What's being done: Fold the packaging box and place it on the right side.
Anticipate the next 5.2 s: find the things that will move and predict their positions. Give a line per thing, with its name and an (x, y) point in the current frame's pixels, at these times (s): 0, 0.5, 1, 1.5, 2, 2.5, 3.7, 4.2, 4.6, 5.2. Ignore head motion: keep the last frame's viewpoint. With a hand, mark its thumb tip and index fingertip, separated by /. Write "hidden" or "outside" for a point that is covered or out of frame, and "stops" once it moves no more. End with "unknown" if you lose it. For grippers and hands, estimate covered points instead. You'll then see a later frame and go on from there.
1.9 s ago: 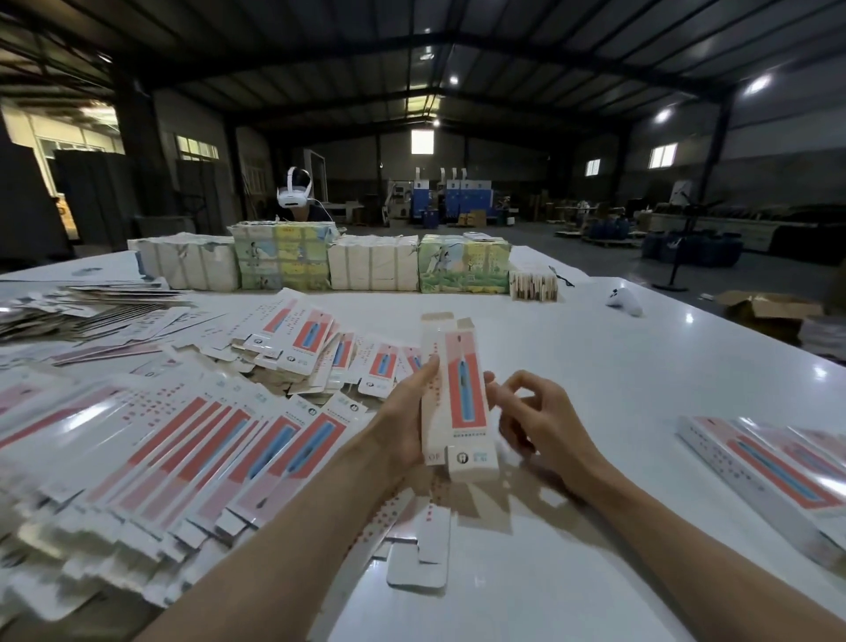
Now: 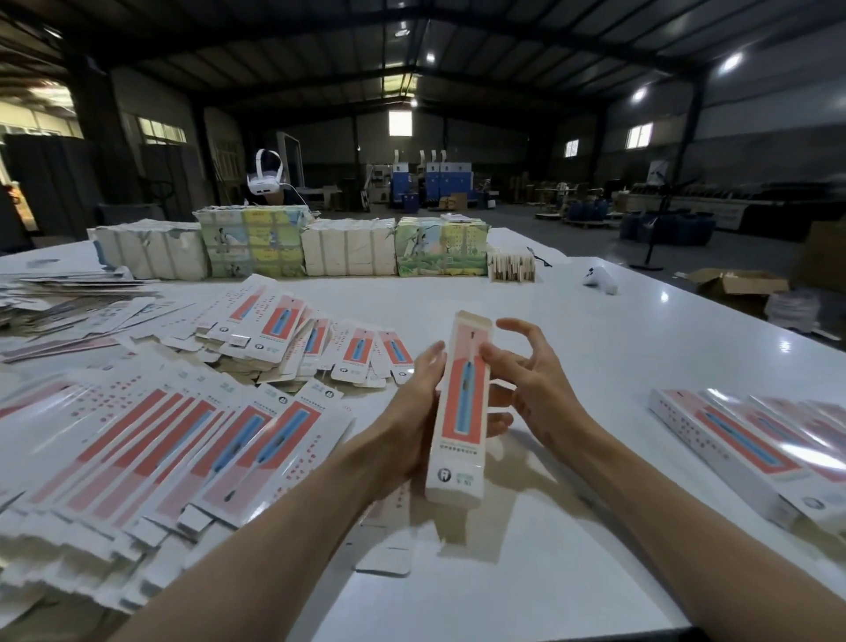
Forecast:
white and red packaging box: (461, 404) (464, 422) (464, 441) (459, 442) (461, 443) (462, 445) (452, 435) (468, 415) (481, 381) (703, 435)
right hand: (482, 343)/(495, 326) (482, 352)/(477, 341) (505, 349)/(504, 339) (498, 347)/(483, 354) (502, 356)/(488, 359) (505, 360)/(490, 362) (509, 376)/(488, 359) (470, 362)/(456, 355) (462, 389)/(479, 357) (679, 431)/(693, 403)

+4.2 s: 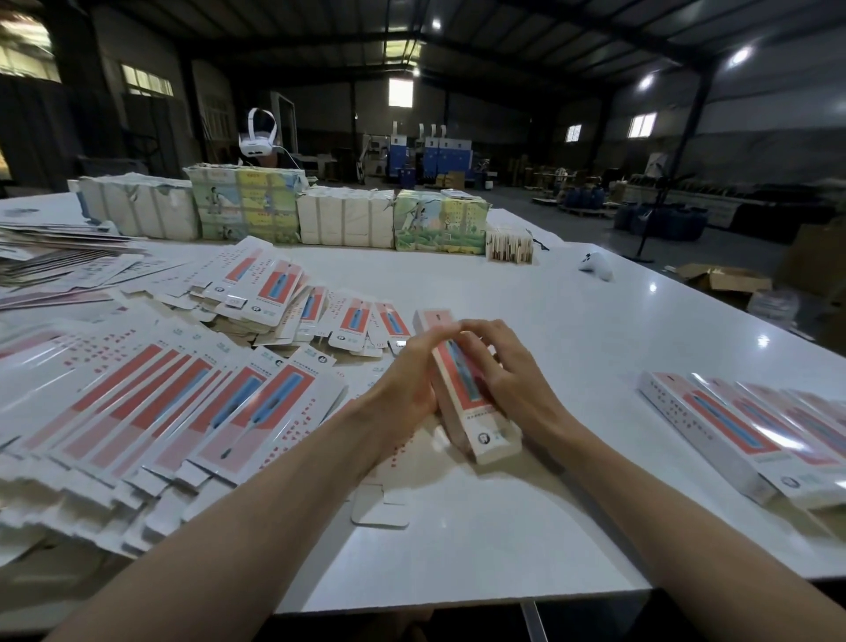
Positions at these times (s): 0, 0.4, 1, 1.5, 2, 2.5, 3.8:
white and red packaging box: (464, 385) (479, 353) (687, 417) (714, 433) stops
white and red packaging box: (222, 409) (222, 409) (222, 409) (222, 409) (264, 458) (276, 384) (416, 327)
left hand: (463, 329)/(465, 337) (460, 326)/(478, 343) (482, 374)/(501, 372) (456, 310)/(473, 350) (357, 399)/(308, 407) (304, 381)/(295, 374) (403, 308)/(416, 307)
right hand: (468, 335)/(454, 327) (458, 361)/(476, 331) (664, 413)/(680, 387) (487, 347)/(494, 358) (481, 370)/(479, 381) (482, 374)/(477, 382) (469, 349)/(470, 341)

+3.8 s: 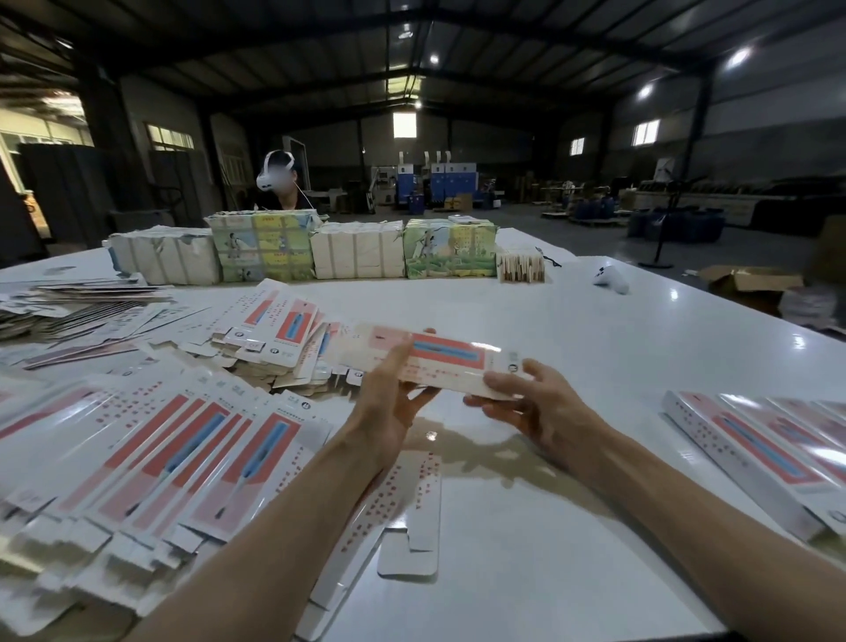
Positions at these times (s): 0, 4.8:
white and red packaging box: (430, 360) (457, 445)
right hand: (484, 379)/(485, 369) (487, 364)/(479, 353)

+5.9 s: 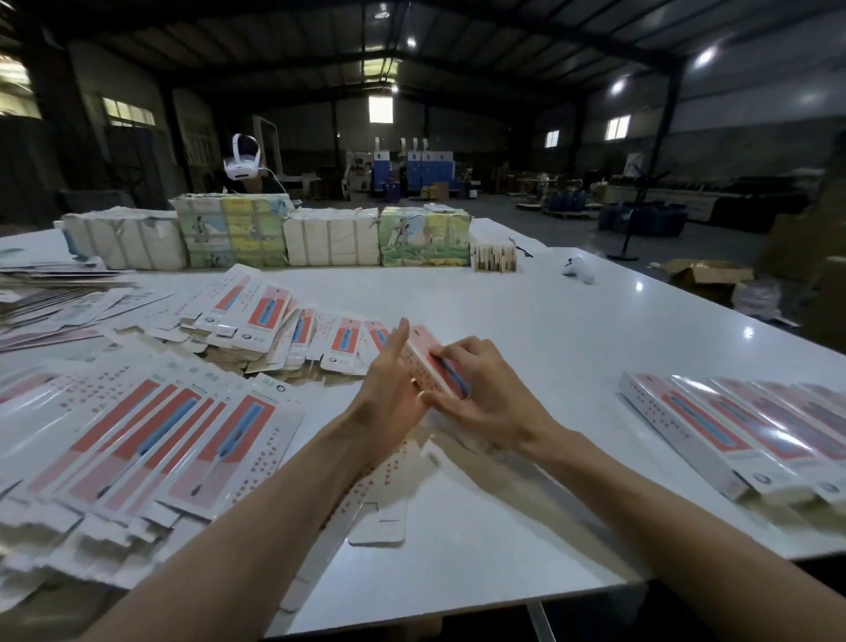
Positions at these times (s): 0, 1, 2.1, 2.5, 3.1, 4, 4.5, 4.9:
white and red packaging box: (442, 373) (695, 434) stops
white and red packaging box: (337, 524) (337, 524) (387, 421) (438, 378) (429, 384) (451, 416) (440, 414) (433, 403)
left hand: (412, 333)/(438, 347) (453, 338)/(442, 347) (377, 386)/(378, 382) (405, 317)/(411, 346) (387, 321)/(424, 347) (420, 340)/(452, 363) (450, 335)/(472, 381) (421, 336)/(451, 367)
right hand: (424, 390)/(434, 343) (500, 354)/(505, 351) (469, 328)/(464, 311) (456, 350)/(444, 367) (450, 352)/(461, 366) (451, 353)/(447, 335) (466, 336)/(453, 341) (453, 339)/(458, 320)

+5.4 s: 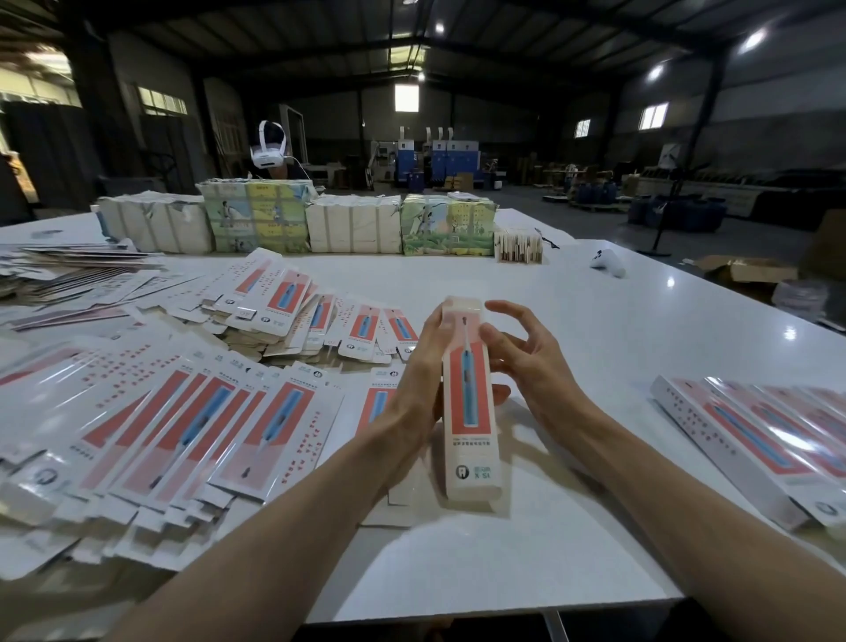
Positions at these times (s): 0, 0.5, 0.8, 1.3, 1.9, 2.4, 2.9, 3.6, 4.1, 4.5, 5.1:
white and red packaging box: (469, 397) (458, 410) (461, 420) (461, 421) (458, 416) (452, 416) (481, 379) (663, 422) (741, 435) stops
left hand: (461, 319)/(458, 312) (496, 382)/(458, 323) (504, 397)/(478, 336) (505, 400)/(475, 328) (502, 395)/(466, 322) (495, 388)/(457, 326) (476, 335)/(475, 342) (502, 382)/(521, 392) (505, 388)/(524, 395) (492, 339)/(492, 390) (423, 436)/(369, 417)
right hand: (481, 322)/(485, 305) (491, 328)/(478, 335) (498, 337)/(483, 331) (497, 333)/(489, 332) (501, 335)/(479, 331) (486, 338)/(477, 337) (494, 326)/(495, 325) (637, 404)/(654, 390) (636, 373)/(651, 367) (503, 362)/(508, 380) (504, 363)/(499, 375)

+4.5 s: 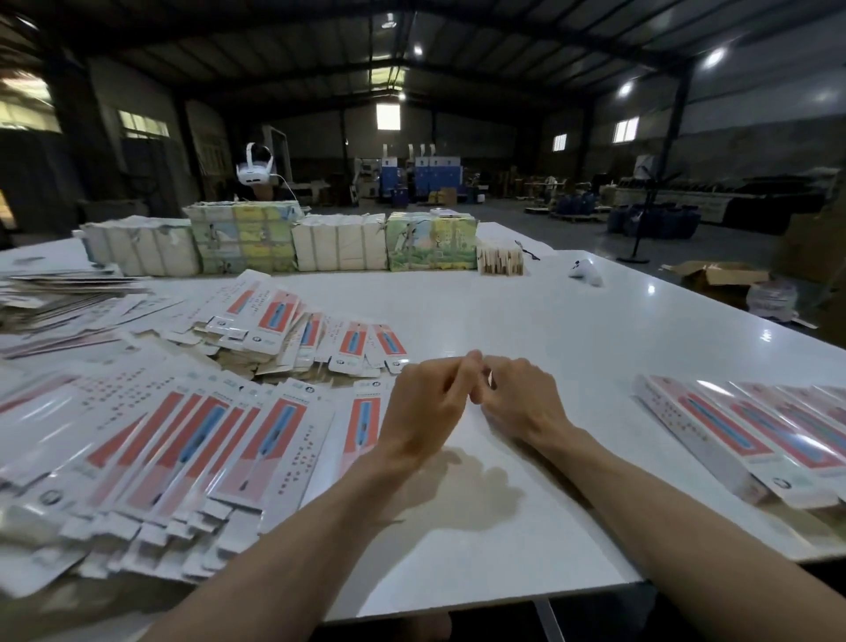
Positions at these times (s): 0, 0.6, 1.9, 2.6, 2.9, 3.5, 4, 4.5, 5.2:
white and red packaging box: (364, 430) (361, 442) (447, 321) (450, 397) (454, 402) (447, 395) (448, 389) (457, 402) (445, 420)
left hand: (472, 350)/(474, 397) (411, 445)/(359, 429) (463, 355)/(452, 334) (431, 346)/(460, 371) (435, 345)/(472, 379) (455, 341)/(480, 387) (434, 347)/(469, 374) (448, 335)/(440, 311) (484, 399)/(450, 336)
right hand: (484, 372)/(490, 388) (486, 372)/(482, 384) (495, 340)/(503, 350) (469, 340)/(474, 325) (469, 345)/(470, 340) (489, 330)/(478, 335) (472, 339)/(477, 329) (476, 337)/(474, 321) (479, 337)/(470, 338)

